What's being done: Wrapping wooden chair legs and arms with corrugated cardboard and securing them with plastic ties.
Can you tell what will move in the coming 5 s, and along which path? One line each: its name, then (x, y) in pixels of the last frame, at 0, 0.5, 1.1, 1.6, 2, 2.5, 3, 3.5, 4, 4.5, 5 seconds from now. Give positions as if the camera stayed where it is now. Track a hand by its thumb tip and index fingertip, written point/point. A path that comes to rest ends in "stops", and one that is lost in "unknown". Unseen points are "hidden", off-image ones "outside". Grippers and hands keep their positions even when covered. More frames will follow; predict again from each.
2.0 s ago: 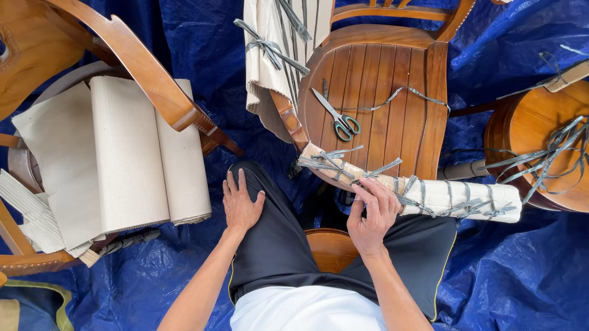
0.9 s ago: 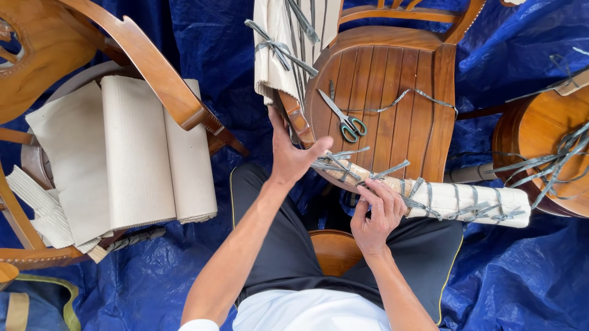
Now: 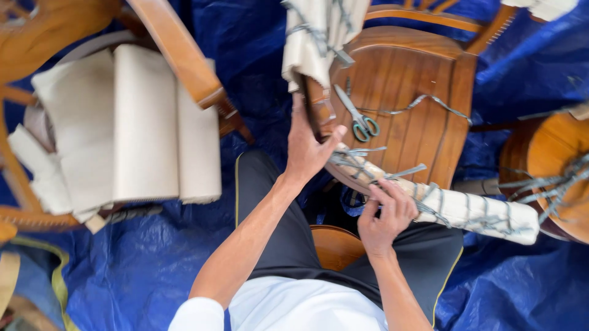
small corrugated cardboard piece: hidden hidden (70, 179) (103, 194) (94, 177) (125, 178) (170, 179) (245, 181) (303, 210) (308, 164) (316, 126)
large corrugated cardboard sheet: (81, 129) (81, 129) (68, 154) (66, 106) stops
ragged corrugated cardboard strip: (39, 170) (39, 170) (39, 170) (31, 190) (36, 191) (36, 177) stops
left hand: (343, 129)/(300, 90) (105, 213)/(89, 214) (114, 184)/(90, 183) (88, 195)/(81, 157) (82, 161)/(83, 157) unknown
right hand: (374, 192)/(372, 187) (307, 229)/(305, 220) (205, 239)/(205, 230) (211, 236)/(209, 232) (212, 238)/(210, 234) (212, 239)/(210, 236) (208, 229)/(205, 224) (294, 200)/(299, 185) (343, 237)/(347, 233) (333, 191)/(338, 189) (356, 128)/(353, 135)

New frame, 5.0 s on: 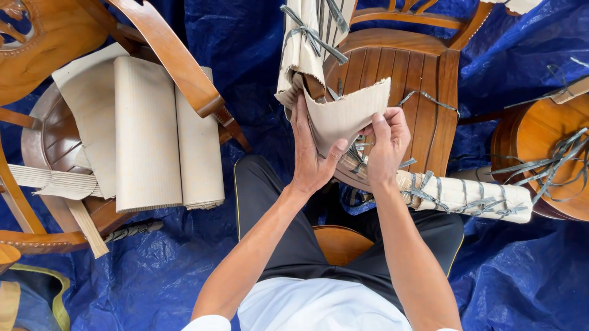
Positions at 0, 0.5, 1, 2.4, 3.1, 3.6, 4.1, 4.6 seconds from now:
small corrugated cardboard piece: (339, 115) (328, 111) (318, 102) (316, 100) (320, 99) (322, 107) (317, 107) (314, 100)
left hand: (347, 144)/(303, 99) (348, 130)/(301, 88) (339, 124)/(299, 85) (345, 103)/(306, 76) (338, 113)/(314, 81) (324, 109)/(300, 70) (289, 77)/(308, 61) (338, 96)/(303, 72)
right hand: (378, 114)/(374, 121) (364, 94)/(357, 100) (336, 78)/(332, 88) (313, 135)/(318, 122) (321, 143)/(332, 103) (315, 135)/(323, 116) (316, 131)/(328, 101) (312, 138)/(321, 128)

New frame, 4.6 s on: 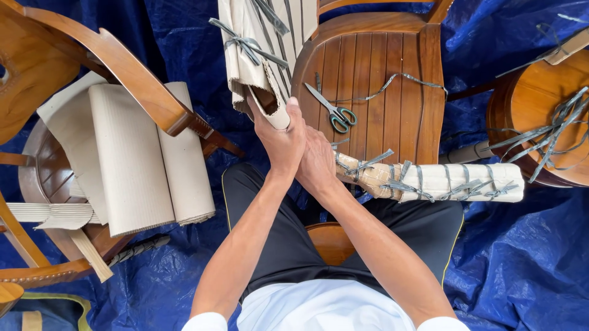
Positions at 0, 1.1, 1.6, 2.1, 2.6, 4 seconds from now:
small corrugated cardboard piece: (276, 109) (280, 109) (278, 110) (281, 126) stops
large corrugated cardboard sheet: (74, 138) (74, 138) (74, 138) (74, 138) (74, 138) (26, 246)
left hand: (296, 103)/(258, 83) (306, 114)/(251, 92) (300, 111)/(263, 89) (246, 180)/(203, 159) (102, 239)/(106, 241) (96, 300)/(99, 286)
right hand: (284, 146)/(292, 135) (293, 143)/(308, 106) (284, 149)/(286, 119) (284, 168)/(302, 136) (213, 236)/(210, 219) (203, 266)/(200, 222)

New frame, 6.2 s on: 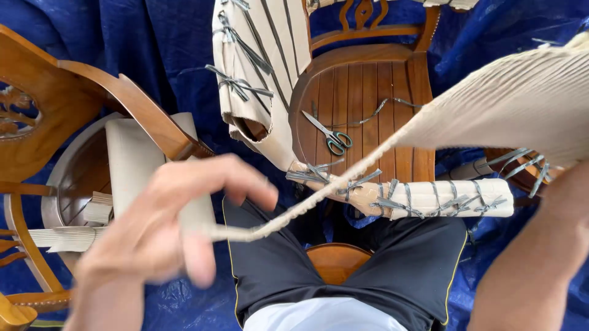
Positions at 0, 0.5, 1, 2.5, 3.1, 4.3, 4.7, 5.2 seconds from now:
small corrugated cardboard piece: (274, 143) (284, 116) (293, 104) (301, 54) (409, 44) (373, 98) (357, 149) (348, 153)
large corrugated cardboard sheet: (433, 124) (479, 107) (513, 94) (453, 83) (405, 117) (455, 77) (424, 146) (411, 141)
left hand: (202, 204)/(254, 181) (285, 138)/(268, 96) (308, 142)/(315, 117) (294, 109)/(311, 71) (371, 119)/(386, 90) (359, 133)/(364, 122) (336, 116)/(338, 109) (327, 116)/(329, 103)

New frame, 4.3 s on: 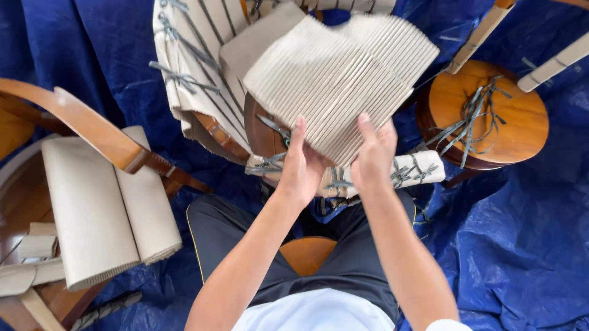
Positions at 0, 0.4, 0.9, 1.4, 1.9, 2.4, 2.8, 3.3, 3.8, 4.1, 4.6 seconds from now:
green-handled scissors: (278, 130) hidden hidden hidden hidden hidden hidden hidden hidden hidden (441, 244)
small corrugated cardboard piece: (318, 92) (315, 142) (308, 147) (310, 156) (306, 128) (303, 59) (297, 50) (285, 60) (309, 93) (314, 128) (315, 151)
large corrugated cardboard sheet: (382, 64) (372, 130) (361, 128) (364, 139) (367, 120) (367, 38) (360, 29) (346, 33) (375, 63) (383, 101) (381, 136)
left hand: (306, 122)/(313, 114) (287, 113)/(289, 107) (281, 115)/(282, 104) (276, 115)/(281, 107) (268, 96)/(273, 90) (233, 6)/(231, 26) (246, 15)/(248, 10) (232, 30)/(235, 22) (244, 49)/(250, 42) (255, 79)/(261, 73) (268, 106)/(271, 99)
right hand: (366, 115)/(364, 102) (331, 180)/(329, 173) (321, 188)/(314, 185) (328, 190)/(329, 181) (315, 182)/(315, 176) (325, 119)/(322, 111) (306, 106)/(304, 98) (322, 101)/(321, 95) (354, 87)/(351, 85) (376, 107)/(369, 107) (447, 261)/(421, 263)

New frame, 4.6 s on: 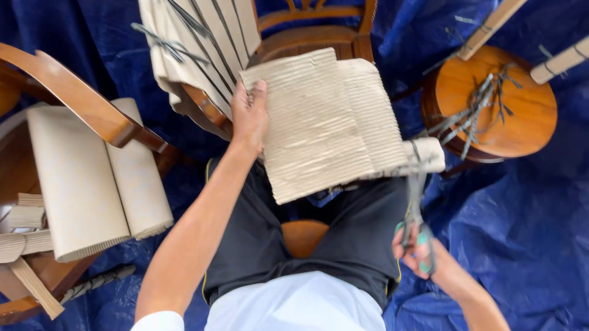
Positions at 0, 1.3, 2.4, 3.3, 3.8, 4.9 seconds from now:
green-handled scissors: (414, 216) (360, 246) (373, 181) (334, 254) (333, 232) (341, 184)
small corrugated cardboard piece: (306, 127) (301, 131) (298, 133) (292, 139) (292, 142) (291, 112)
large corrugated cardboard sheet: (370, 115) (366, 134) (352, 143) (348, 159) (350, 162) (354, 125)
left hand: (261, 79)/(265, 72) (274, 86)/(276, 76) (286, 155)/(255, 133) (318, 173)/(312, 162) (318, 177)/(309, 162) (321, 124)/(313, 112)
right hand: (421, 234)/(399, 237) (335, 277)/(342, 261) (339, 174)/(343, 179) (325, 271)/(326, 279) (324, 243)/(327, 256) (329, 196)/(333, 210)

